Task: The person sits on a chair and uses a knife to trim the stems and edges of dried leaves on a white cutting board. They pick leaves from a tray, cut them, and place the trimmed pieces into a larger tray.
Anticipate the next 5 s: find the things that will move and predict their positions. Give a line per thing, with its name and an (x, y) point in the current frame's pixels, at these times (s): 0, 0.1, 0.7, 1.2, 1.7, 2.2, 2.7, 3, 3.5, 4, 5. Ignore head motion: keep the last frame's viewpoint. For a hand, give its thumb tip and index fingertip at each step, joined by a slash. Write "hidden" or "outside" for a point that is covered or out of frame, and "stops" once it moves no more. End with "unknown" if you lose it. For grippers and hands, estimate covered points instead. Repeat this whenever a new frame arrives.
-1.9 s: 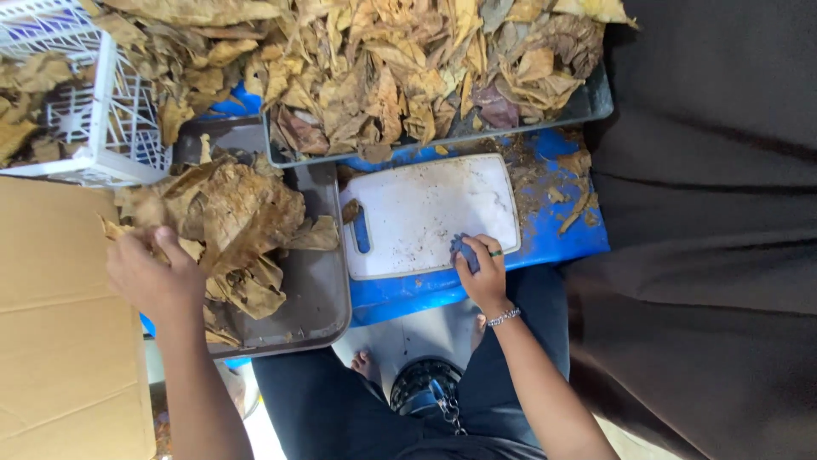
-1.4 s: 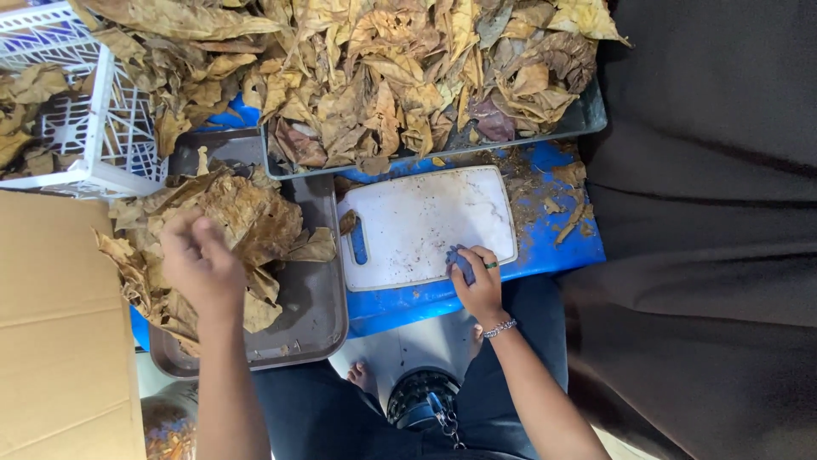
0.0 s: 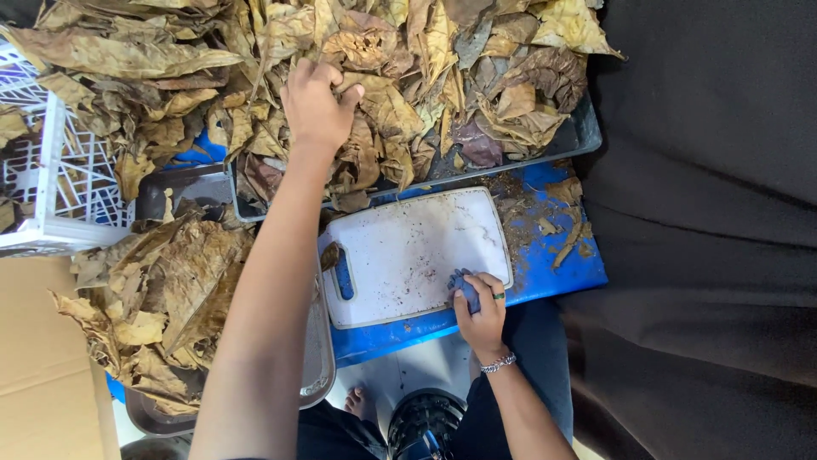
crumpled blue cloth: (465, 289) (466, 289) (479, 291) (428, 293) (425, 293) (458, 275) (438, 294) (456, 293) (404, 296) (396, 288) (395, 298)
small olive-brown dried leaf: (354, 82) (352, 77) (402, 215) (412, 284) (408, 287) (418, 295) (414, 298) (421, 291) (406, 273) (411, 267) (418, 274)
left hand: (355, 89)/(339, 90) (350, 82)/(334, 82) (393, 218)/(386, 214) (412, 287)/(410, 285) (401, 292)/(403, 291) (393, 294)/(403, 289) (418, 297)/(411, 297) (415, 293)/(407, 292) (396, 289)/(394, 283) (396, 297)/(394, 300) (386, 302)/(389, 308)
right hand: (459, 292)/(466, 278) (461, 293)/(467, 279) (475, 289)/(478, 278) (426, 293)/(421, 281) (424, 290)/(419, 276) (461, 270)/(456, 257) (440, 289)/(436, 278) (458, 286)/(455, 276) (403, 298)/(400, 284) (400, 289)/(390, 277) (402, 299)/(394, 287)

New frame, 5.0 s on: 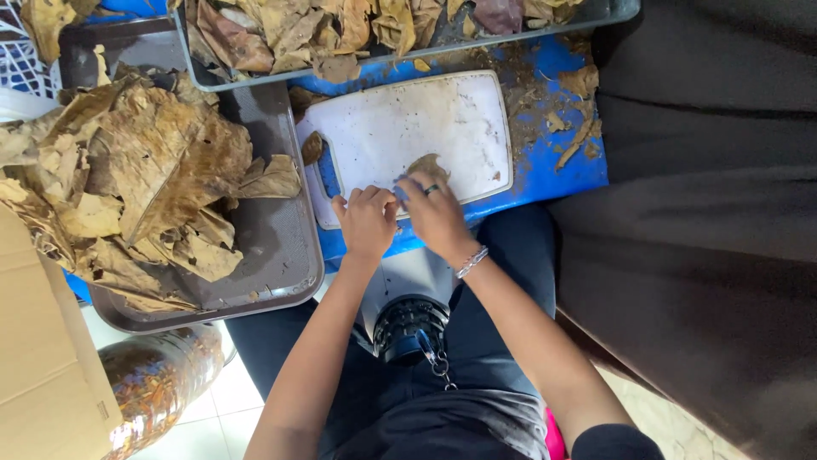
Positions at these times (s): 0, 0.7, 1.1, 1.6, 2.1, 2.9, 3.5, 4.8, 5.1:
crumpled blue cloth: (402, 193) (451, 148) (414, 183) (414, 184) (414, 186) (479, 142) (480, 210) (447, 152) (418, 177)
left hand: (389, 200)/(392, 206) (390, 198)/(396, 202) (391, 200)/(391, 199) (393, 203)/(390, 201) (396, 200)/(392, 200) (393, 200)/(390, 202) (416, 203)/(406, 181) (414, 192)/(405, 184) (412, 194)/(403, 178)
right hand: (410, 195)/(401, 180) (448, 157)/(443, 142) (421, 188)/(413, 173) (418, 188)/(411, 173) (412, 188)/(416, 174) (475, 150)/(478, 138) (479, 204)/(482, 206) (438, 161)/(440, 149) (421, 184)/(419, 168)

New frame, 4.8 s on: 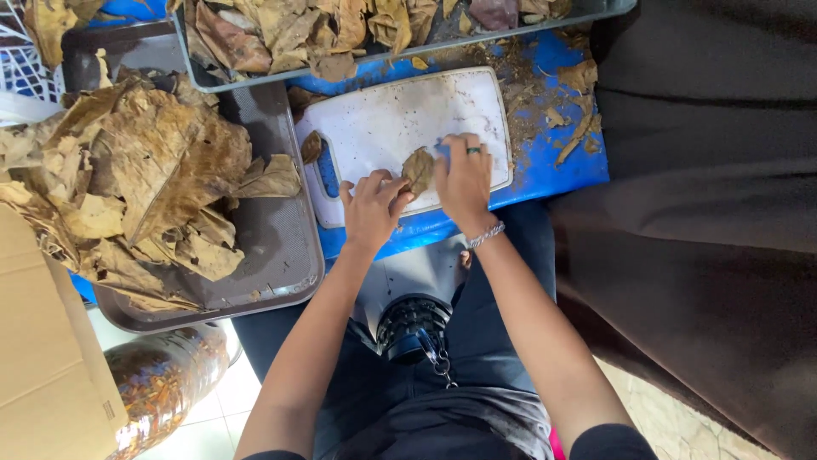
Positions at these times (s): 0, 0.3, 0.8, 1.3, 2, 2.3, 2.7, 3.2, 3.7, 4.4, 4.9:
crumpled blue cloth: (444, 149) (416, 175) (402, 186) (401, 188) (433, 161) (421, 176) (408, 180) (404, 184) (408, 195) (420, 164) (418, 168)
left hand: (411, 190)/(403, 182) (410, 192)/(401, 177) (405, 192)/(395, 188) (409, 197)/(389, 188) (404, 193)/(398, 196) stops
right hand: (435, 159)/(437, 147) (419, 182)/(417, 166) (405, 193)/(401, 175) (408, 192)/(400, 178) (434, 167)/(428, 153) (427, 182)/(418, 168) (415, 188)/(408, 174) (410, 189)/(402, 174) (415, 195)/(408, 184) (425, 169)/(420, 155) (422, 173)/(418, 160)

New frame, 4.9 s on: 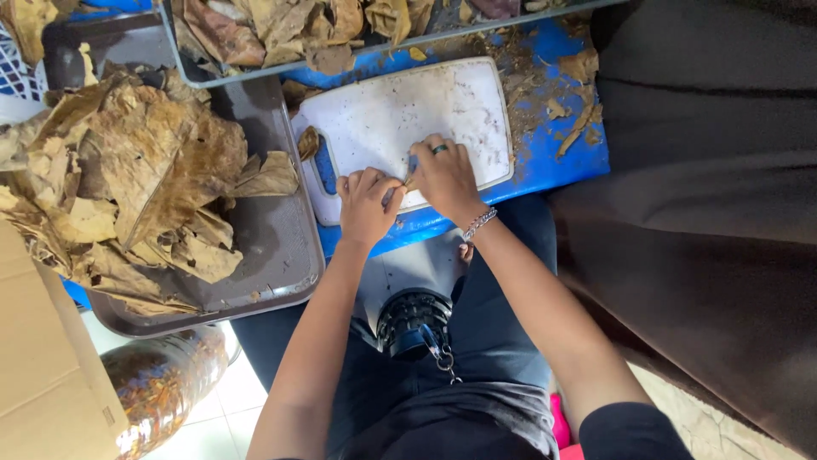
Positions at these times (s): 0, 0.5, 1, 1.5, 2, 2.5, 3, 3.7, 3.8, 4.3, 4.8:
crumpled blue cloth: (415, 161) (421, 153) (422, 153) (411, 151) (414, 150) (410, 141) (413, 141) (463, 225) (462, 225) (452, 211) (381, 158)
small olive-brown dried leaf: (412, 176) (415, 170) (414, 169) (410, 174) (410, 170) (412, 171) (411, 165) (426, 170) (423, 171) (402, 149) (127, 188)
left hand: (404, 185)/(395, 188) (404, 185)/(396, 187) (404, 184)/(395, 187) (404, 183)/(395, 186) (403, 184)/(395, 187) (403, 182)/(395, 186) (401, 181)/(393, 184) (408, 190)/(394, 187) (420, 199)/(404, 178) (387, 171)/(393, 167) (112, 215)/(98, 209)
right hand: (420, 167)/(415, 153) (427, 159)/(421, 146) (417, 156)/(423, 147) (404, 142)/(416, 142) (411, 153)/(408, 132) (414, 150)/(410, 131) (414, 151)/(409, 133) (470, 211)/(471, 205) (466, 212)/(467, 207) (444, 202)/(447, 197) (376, 165)/(374, 147)

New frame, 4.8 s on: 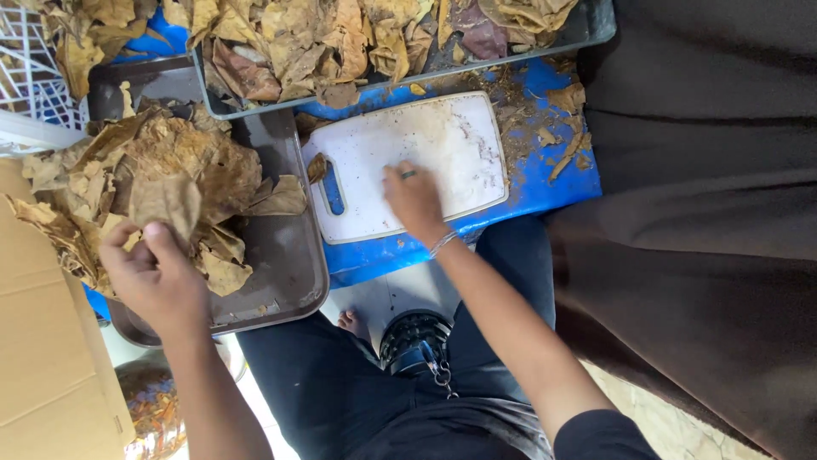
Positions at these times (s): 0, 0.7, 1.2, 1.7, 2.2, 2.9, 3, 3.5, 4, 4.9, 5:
crumpled blue cloth: (393, 181) (446, 214) (442, 221) (467, 246) (470, 245) stops
small olive-brown dried leaf: (166, 204) (121, 181) stops
pointed yellow-brown dried leaf: (393, 10) (393, 10) (393, 10) (393, 10) (393, 10) (393, 10) outside outside outside outside outside
left hand: (152, 228)/(140, 222) (116, 214)/(74, 222) (222, 196)/(202, 185) (424, 40)/(399, 19) (409, 7)/outside (399, 4)/outside outside/(357, 7) outside outside outside outside
right hand: (388, 188)/(387, 172) (439, 210)/(443, 201) (434, 216)/(438, 208) (455, 240)/(465, 233) (460, 238)/(468, 226) (464, 236)/(470, 226) stops

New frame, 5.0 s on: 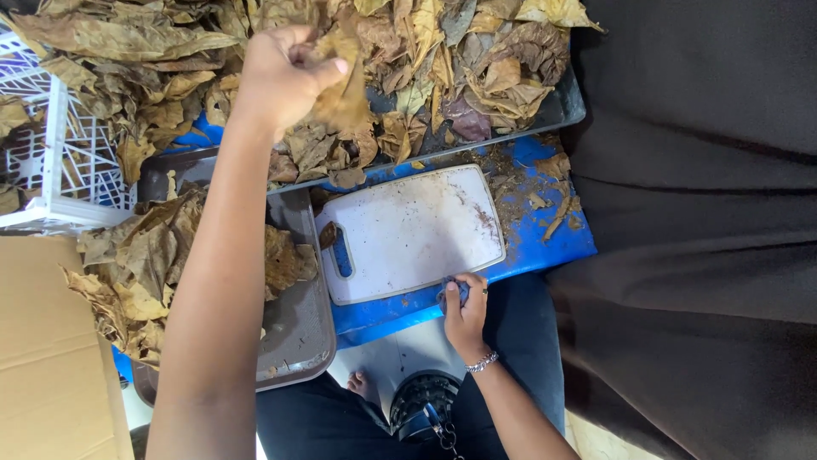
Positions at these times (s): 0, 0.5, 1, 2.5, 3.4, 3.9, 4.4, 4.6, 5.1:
crumpled blue cloth: (456, 294) (454, 291) (461, 267) (455, 252) (440, 214) (442, 220) (444, 221) (424, 258) (422, 246)
pointed yellow-brown dried leaf: (341, 79) (341, 68) (426, 228) (423, 245) (426, 249) (426, 249) (428, 248) (432, 235) (429, 231)
left hand: (336, 69)/(315, 33) (322, 94)/(322, 85) (428, 234)/(425, 230) (420, 259)/(412, 250) (431, 272)/(420, 241) stops
right hand: (450, 287)/(455, 279) (450, 284)/(454, 277) (461, 249)/(454, 228) (446, 252)/(456, 256) (438, 222)/(435, 209) (442, 228)/(435, 216) (443, 232)/(438, 222) (428, 260)/(423, 250) (431, 251)/(424, 237)

